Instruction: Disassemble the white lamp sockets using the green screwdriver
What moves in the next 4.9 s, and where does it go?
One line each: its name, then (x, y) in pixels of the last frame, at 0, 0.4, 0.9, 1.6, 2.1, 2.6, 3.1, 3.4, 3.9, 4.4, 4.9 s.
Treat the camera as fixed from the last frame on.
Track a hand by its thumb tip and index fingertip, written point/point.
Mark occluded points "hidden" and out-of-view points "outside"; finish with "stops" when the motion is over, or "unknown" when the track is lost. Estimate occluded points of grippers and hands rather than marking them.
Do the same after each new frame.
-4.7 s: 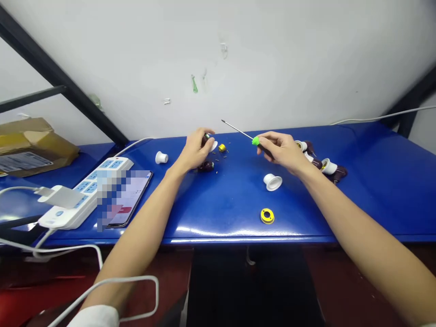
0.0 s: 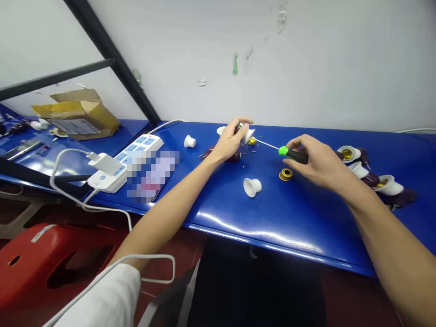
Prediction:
green-handled screwdriver: (283, 151) (279, 148) (275, 146) (272, 146) (271, 146) (272, 146) (272, 146) (272, 149) (281, 155) stops
lamp socket with brown plug body: (245, 133) (241, 131) (242, 132) (237, 128) (236, 129) (236, 129) (237, 130) (240, 132) (245, 135) stops
left hand: (250, 123)/(252, 125) (249, 121)/(250, 123) (247, 122)/(246, 122) (239, 117)/(242, 117) (238, 117)/(241, 117) (237, 117)/(241, 117) (239, 118)/(242, 118) (244, 121)/(243, 121) (249, 125)/(251, 126) (248, 126)/(253, 127) (249, 126)/(254, 127)
right hand: (282, 157)/(281, 151) (283, 155)/(276, 153) (280, 156)/(275, 147) (280, 154)/(272, 153) (278, 155)/(269, 152) (279, 155)/(271, 152) (279, 155)/(271, 152) (278, 157)/(270, 155) (280, 158)/(275, 156) (284, 161)/(282, 154) (286, 159)/(282, 156)

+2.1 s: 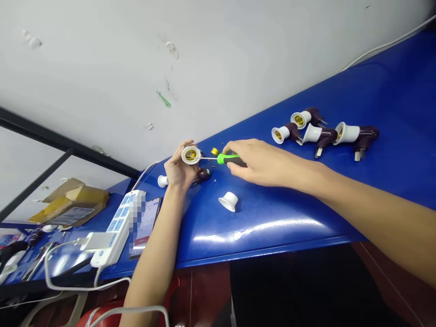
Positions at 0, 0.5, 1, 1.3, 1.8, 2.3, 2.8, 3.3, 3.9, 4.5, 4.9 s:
green-handled screwdriver: (222, 159) (223, 158) (223, 159) (226, 160) (243, 157) (243, 155) (243, 154) (245, 156) (238, 154) (244, 141) (243, 138)
lamp socket with brown plug body: (191, 155) (191, 155) (193, 155) (197, 156) (203, 155) (205, 154) (206, 152) (206, 153) (203, 153) (208, 162) (197, 153)
left hand: (185, 145)/(190, 143) (185, 146)/(190, 143) (187, 146)/(192, 143) (193, 145)/(196, 144) (200, 146)/(205, 144) (200, 147)/(207, 145) (201, 146)/(209, 144) (203, 145)/(210, 143) (201, 145)/(207, 145) (205, 154)/(210, 151) (198, 148)/(202, 145)
right hand: (231, 164)/(225, 164) (232, 163)/(227, 162) (232, 164)/(227, 163) (234, 165)/(229, 164) (241, 162)/(241, 159) (244, 164)/(245, 155) (244, 162)/(246, 156) (246, 164)/(245, 154) (243, 162)/(238, 155) (247, 147)/(243, 142) (246, 148)/(244, 138)

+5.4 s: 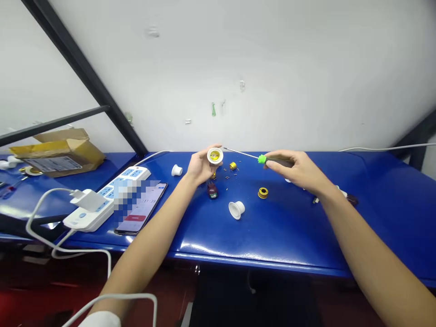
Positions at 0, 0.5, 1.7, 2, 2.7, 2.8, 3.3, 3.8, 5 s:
green-handled screwdriver: (262, 159) (254, 138) (242, 152) stops
right hand: (265, 162)/(262, 161) (261, 140)/(256, 142) unknown

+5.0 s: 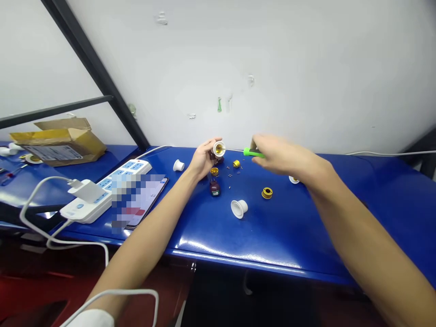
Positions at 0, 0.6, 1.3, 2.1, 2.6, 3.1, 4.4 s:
right hand: (257, 157)/(256, 158) (258, 155)/(260, 163) (260, 156)/(261, 165) (259, 159)/(257, 161) (259, 161)/(257, 161) (255, 161)/(258, 166) (261, 165)/(262, 171)

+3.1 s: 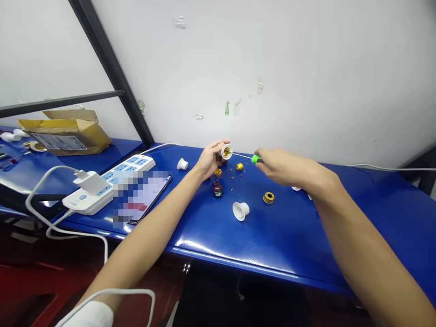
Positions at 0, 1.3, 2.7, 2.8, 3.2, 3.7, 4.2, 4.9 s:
green-handled screwdriver: (255, 159) (255, 161) (261, 171) (261, 171) (262, 170) (272, 138) (273, 159) (271, 159)
lamp socket with brown plug body: (225, 152) (227, 152) (226, 154) (226, 155) (226, 155) (227, 154) (241, 174) (245, 162)
left hand: (227, 144)/(229, 143) (229, 144)/(230, 143) (230, 147)/(230, 147) (230, 147)/(231, 147) (231, 147)/(231, 147) (234, 146)/(234, 148) (250, 179)/(251, 173) (252, 160)/(253, 157)
right hand: (260, 165)/(262, 170) (265, 169)/(266, 176) (265, 173)/(263, 176) (264, 172)/(262, 175) (267, 170)/(266, 177) (267, 151)/(271, 153) (259, 166)/(264, 168) (252, 170)/(256, 166)

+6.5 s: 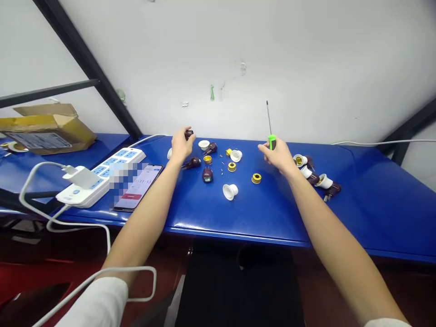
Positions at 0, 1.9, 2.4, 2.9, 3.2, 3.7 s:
green-handled screwdriver: (272, 138) (297, 130) (287, 130) (280, 129) (277, 134) (265, 140)
lamp socket with brown plug body: (189, 134) (194, 147) (194, 147) (194, 147) (194, 147) hidden
lamp socket with brown plug body: hidden (277, 149) (266, 147) (252, 145) (239, 141) (210, 134)
left hand: (194, 137)/(193, 130) (262, 198)/(266, 188) (250, 161)/(254, 157) (243, 144)/(248, 140) (235, 136)/(237, 140) (207, 130)/(210, 137)
right hand: (258, 146)/(266, 147) (281, 146)/(287, 143) (262, 144)/(280, 139) (255, 141)/(273, 140) (255, 143)/(269, 144) (261, 151)/(265, 141)

